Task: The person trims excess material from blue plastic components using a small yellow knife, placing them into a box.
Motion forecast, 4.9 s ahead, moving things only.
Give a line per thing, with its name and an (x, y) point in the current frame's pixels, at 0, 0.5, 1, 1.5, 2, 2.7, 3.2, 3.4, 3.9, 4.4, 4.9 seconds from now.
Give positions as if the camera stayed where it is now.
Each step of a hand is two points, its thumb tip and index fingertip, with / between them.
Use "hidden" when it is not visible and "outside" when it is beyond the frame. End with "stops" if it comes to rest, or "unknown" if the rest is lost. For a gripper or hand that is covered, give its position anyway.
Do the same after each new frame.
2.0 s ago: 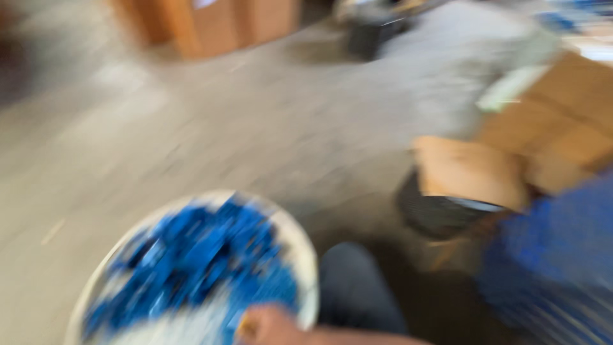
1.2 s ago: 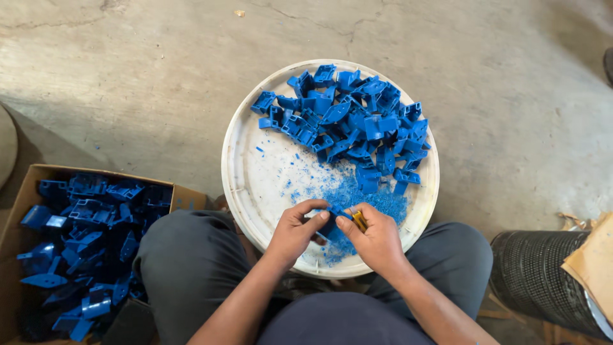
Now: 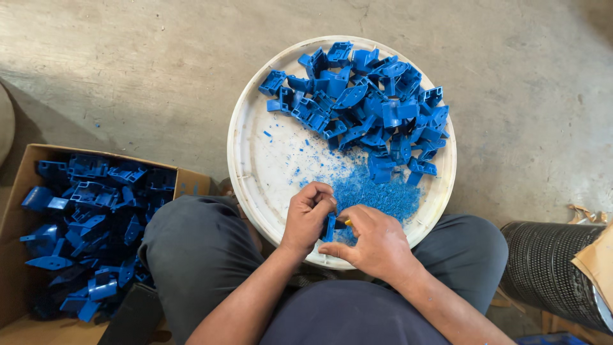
blue plastic component: (330, 226) (332, 227) (332, 227) (332, 226) (331, 225) (331, 222) (332, 221) (332, 221) (335, 213) (336, 219) (340, 218)
small yellow knife: (348, 222) (346, 224) (345, 222) (344, 224) (344, 223) (344, 234) (344, 230) (342, 233) (363, 213) (361, 211) (356, 215)
left hand: (333, 200)/(334, 195) (334, 200)/(334, 197) (333, 200)/(333, 197) (335, 201)/(334, 197) (334, 201)/(333, 195) (333, 198)/(332, 194) (332, 198)/(331, 193) (331, 197)/(330, 192) (326, 188)/(337, 198) (329, 192)/(332, 207) (333, 192)/(334, 212)
right hand: (321, 253)/(341, 223) (320, 252)/(346, 226) (319, 253)/(345, 225) (319, 249)/(347, 229) (318, 246)/(345, 227) (320, 243)/(347, 238) (320, 243)/(350, 237) (320, 241)/(350, 240) (343, 218)/(354, 216) (333, 239)/(359, 217) (328, 242)/(360, 223)

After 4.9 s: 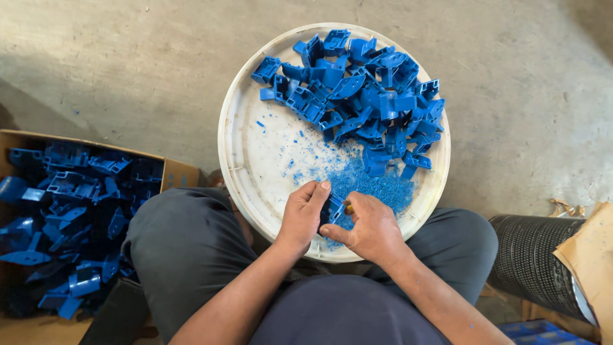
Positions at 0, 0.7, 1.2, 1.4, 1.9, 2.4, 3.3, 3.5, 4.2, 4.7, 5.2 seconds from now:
blue plastic component: (331, 211) (331, 213) (331, 208) (329, 206) (325, 204) (331, 200) (332, 200) (332, 200) (332, 198) (322, 212) (326, 211)
small yellow knife: (348, 208) (346, 212) (342, 217) (344, 218) (351, 207) (349, 212) (348, 213) (348, 214) (347, 212) (347, 214) (333, 214)
left hand: (325, 184)/(326, 204) (328, 185)/(327, 206) (326, 184)/(323, 206) (323, 184)/(324, 202) (315, 185)/(323, 194) (321, 195)/(327, 199) (322, 202)/(325, 204) (323, 202)/(326, 205) (322, 201)/(325, 202) (318, 181)/(321, 193) (322, 179)/(319, 200)
right hand: (320, 234)/(352, 215) (320, 234)/(354, 224) (321, 230)/(347, 224) (325, 220)/(347, 228) (328, 218)/(346, 210) (325, 217)/(349, 218) (326, 218)/(350, 219) (327, 218)/(350, 221) (327, 215)/(348, 220) (347, 213)/(346, 219) (338, 217)/(335, 212)

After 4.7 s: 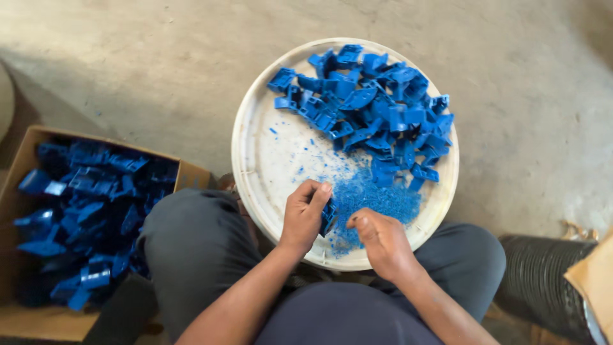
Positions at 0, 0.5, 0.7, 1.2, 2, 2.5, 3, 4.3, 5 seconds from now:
blue plastic component: (328, 217) (332, 217) (332, 217) (332, 217) (332, 219) (334, 219) (340, 218) (338, 220) (291, 232)
small yellow knife: (352, 220) (339, 219) (339, 220) (339, 221) (339, 226) (340, 225) hidden (355, 217) hidden
left hand: (325, 186)/(327, 198) (329, 184)/(325, 205) (330, 185)/(327, 205) (331, 186)/(328, 206) (333, 188)/(330, 208) (334, 188)/(328, 208) (337, 190)/(331, 210) (341, 190)/(336, 207) (359, 191)/(348, 199)
right hand: (353, 219)/(351, 225) (344, 222)/(341, 218) (342, 224)/(340, 219) (340, 226)/(340, 219) (341, 228)/(341, 223) (339, 228)/(343, 220) (362, 207)/(355, 204) (326, 247)/(351, 218) (305, 253)/(322, 226)

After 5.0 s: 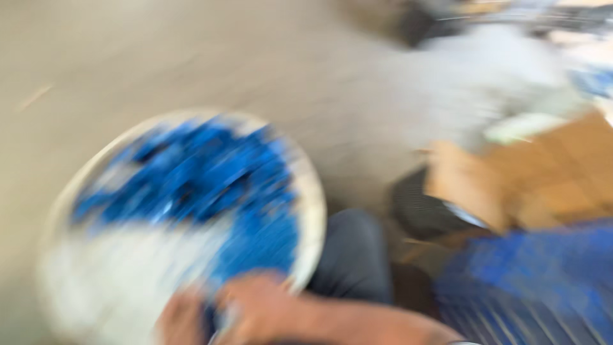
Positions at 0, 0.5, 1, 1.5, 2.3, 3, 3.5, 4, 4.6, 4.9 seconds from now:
blue plastic component: (211, 318) (218, 304) (226, 288) (231, 286) (229, 287) (227, 284) (225, 280) (222, 272) (219, 278) (227, 288)
small yellow knife: hidden hidden (234, 282) (239, 284) (239, 288) (244, 291) (248, 291) (247, 278) (239, 265) (232, 267)
left hand: (257, 237)/(254, 249) (261, 217)/(258, 226) (212, 258)/(217, 275) (217, 255)/(224, 273) (213, 255)/(221, 274) (212, 254)/(220, 274) (205, 256)/(216, 273) (189, 264)/(209, 267) (187, 263)/(207, 267) (205, 261)/(216, 269)
right hand: (223, 338)/(231, 297) (264, 316)/(268, 283) (223, 322)/(233, 282) (225, 318)/(245, 286) (225, 319)/(245, 290) (225, 318)/(250, 291) (227, 312)/(258, 292) (227, 294)/(252, 285) (241, 262)/(247, 263) (233, 265)/(244, 262)

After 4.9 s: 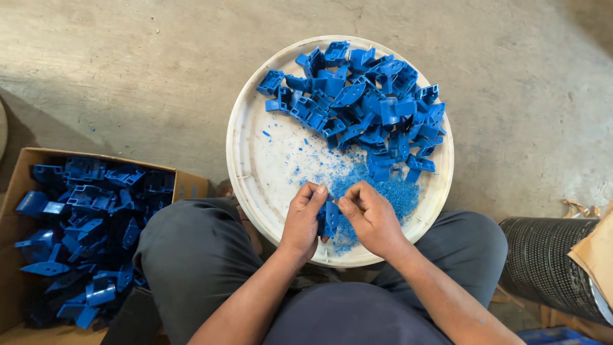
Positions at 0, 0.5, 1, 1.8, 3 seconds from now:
small yellow knife: (338, 202) (334, 215) (346, 216) (345, 217) (357, 229)
right hand: (341, 201)/(349, 204) (338, 216)/(343, 218) (324, 235)/(340, 213) (324, 233)/(341, 214) (348, 219)/(345, 225)

